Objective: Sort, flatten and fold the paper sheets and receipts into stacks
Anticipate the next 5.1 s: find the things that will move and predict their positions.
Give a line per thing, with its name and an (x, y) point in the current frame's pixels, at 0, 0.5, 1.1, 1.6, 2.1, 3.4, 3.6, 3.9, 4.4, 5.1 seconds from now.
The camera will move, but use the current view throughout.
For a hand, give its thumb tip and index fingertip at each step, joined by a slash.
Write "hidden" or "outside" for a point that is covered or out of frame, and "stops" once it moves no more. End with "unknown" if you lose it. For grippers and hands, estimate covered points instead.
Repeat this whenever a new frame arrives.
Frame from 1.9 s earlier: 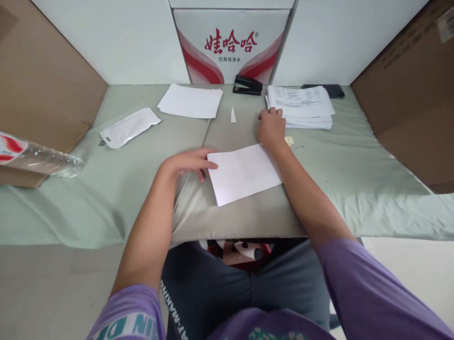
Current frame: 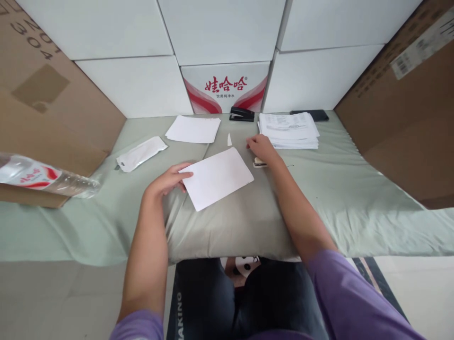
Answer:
blank white paper sheets: (216, 178) (207, 148) (248, 113) (284, 123) (294, 118) (290, 122) (289, 123) (290, 123) (298, 124) (305, 117)
left hand: (195, 175)/(197, 168) (182, 162)/(182, 154) (190, 159)/(191, 150) (191, 160)/(196, 155) (193, 161)/(197, 157) (198, 164)/(202, 161) (199, 164)/(202, 161) (200, 164)/(203, 161) (195, 166)/(199, 160) (210, 142)/(213, 136)
right hand: (248, 140)/(247, 150) (229, 142)/(230, 147) (257, 116)/(253, 120) (281, 137)/(277, 132) (291, 128)/(289, 119) (281, 135)/(277, 130) (280, 136)/(276, 132) (279, 136)/(275, 133) (261, 123)/(258, 120) (198, 178)/(202, 184)

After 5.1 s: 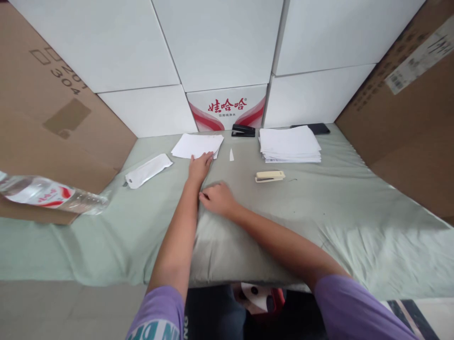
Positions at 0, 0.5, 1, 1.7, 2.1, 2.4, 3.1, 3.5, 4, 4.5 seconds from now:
blank white paper sheets: (197, 144) (209, 149) (251, 145) (265, 138) (258, 138) (232, 143) (221, 154) (221, 158) (220, 150) (220, 135)
left hand: (213, 158)/(215, 152) (205, 148)/(200, 155) (217, 165)/(214, 151) (210, 155)/(210, 160) (205, 162)/(187, 152) (196, 158)/(189, 154) (207, 161)/(206, 155) (205, 156)/(203, 146) (200, 145)/(199, 140) (197, 138)/(199, 133)
right hand: (200, 194)/(204, 200) (220, 152)/(216, 156) (258, 145)/(260, 135) (272, 134)/(275, 130) (260, 134)/(262, 128) (240, 141)/(234, 135) unknown

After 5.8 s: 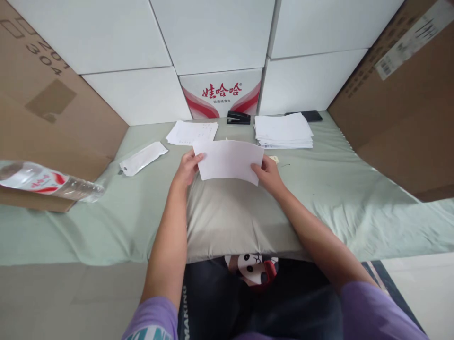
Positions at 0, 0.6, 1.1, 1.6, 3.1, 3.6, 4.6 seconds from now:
blank white paper sheets: (228, 161) (233, 161) (240, 189) (257, 193) (258, 199) (260, 200) (256, 194)
cream stapler: (274, 160) (274, 160) (274, 160) (274, 160) (268, 160) (270, 159) (259, 158)
left hand: (204, 154)/(206, 151) (215, 154)/(215, 153) (228, 166)/(227, 165) (235, 176)/(231, 181) (240, 176)/(245, 175) (239, 176)/(243, 174) (240, 179)/(242, 170)
right hand: (252, 166)/(251, 166) (256, 165)/(254, 168) (254, 174)/(256, 179) (272, 185)/(278, 189) (253, 151)/(249, 152) (252, 150)/(248, 150) (254, 145)/(249, 147)

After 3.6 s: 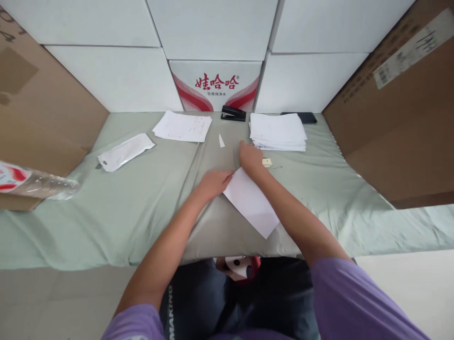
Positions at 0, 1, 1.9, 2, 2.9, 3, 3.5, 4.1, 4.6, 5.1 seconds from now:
blank white paper sheets: (250, 202) (247, 196) (208, 142) (208, 143) (275, 127) (275, 125) (277, 126) stops
cream stapler: (263, 162) (252, 162) (258, 163) stops
left hand: (231, 177)/(235, 174) (232, 179)/(234, 170) (181, 143)/(174, 150) (180, 143)/(175, 150) (215, 162)/(212, 161) (215, 162)/(212, 162) (215, 164)/(213, 163) (217, 165)/(215, 164) (212, 162)/(211, 162) (202, 144)/(202, 136)
right hand: (246, 149)/(242, 148) (248, 144)/(243, 146) (232, 151)/(237, 153) (232, 155)/(239, 156) (294, 133)/(299, 132) (295, 135)/(301, 130) (301, 138)/(305, 133) (296, 130)/(296, 135) (306, 133)/(312, 128) (205, 148)/(207, 147)

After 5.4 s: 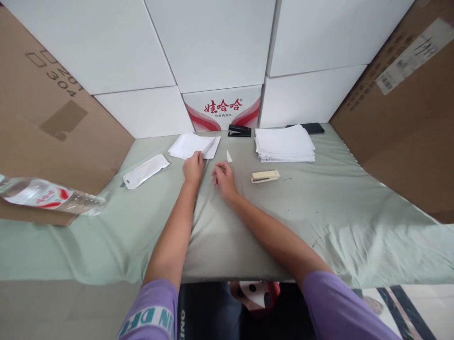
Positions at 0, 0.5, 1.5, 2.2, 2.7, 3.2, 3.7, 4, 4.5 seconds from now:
printed sheets with handwriting: (195, 145) (207, 153) (196, 145) (159, 166) (182, 162) (191, 162) (192, 167) (197, 166) (236, 139)
left hand: (202, 154)/(203, 155) (217, 165)/(217, 167) (181, 150)/(180, 147) (129, 159)/(119, 159) (149, 161)/(155, 158) (174, 166)/(161, 155) (180, 165)/(176, 165) (183, 164)/(181, 165) (196, 165)/(194, 156)
right hand: (216, 168)/(217, 166) (221, 159)/(218, 163) (214, 168)/(215, 164) (212, 163)/(221, 155) (210, 164)/(205, 164) (214, 163)/(212, 164) (210, 165)/(211, 165) (212, 164)/(213, 166) (245, 154)/(248, 147)

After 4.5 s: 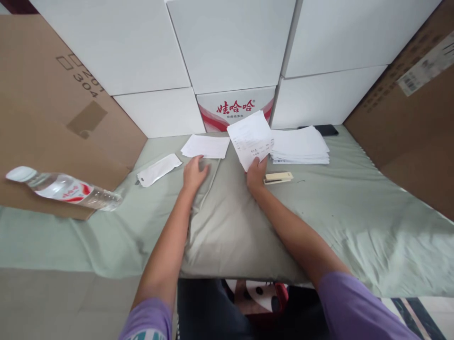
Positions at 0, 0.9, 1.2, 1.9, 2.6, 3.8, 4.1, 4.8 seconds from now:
printed sheets with handwriting: (250, 140) (251, 139) (252, 139) (224, 154) (222, 157) (234, 179) (236, 176) (236, 203)
left hand: (208, 165)/(205, 156) (215, 156)/(217, 154) (222, 159)/(221, 163) unknown
right hand: (258, 156)/(260, 148) (257, 156)/(259, 149) (257, 155)/(258, 146) (243, 156)/(243, 153) (244, 155)/(248, 151) (257, 181)/(253, 179) (259, 174)/(257, 175) (263, 197)/(268, 202)

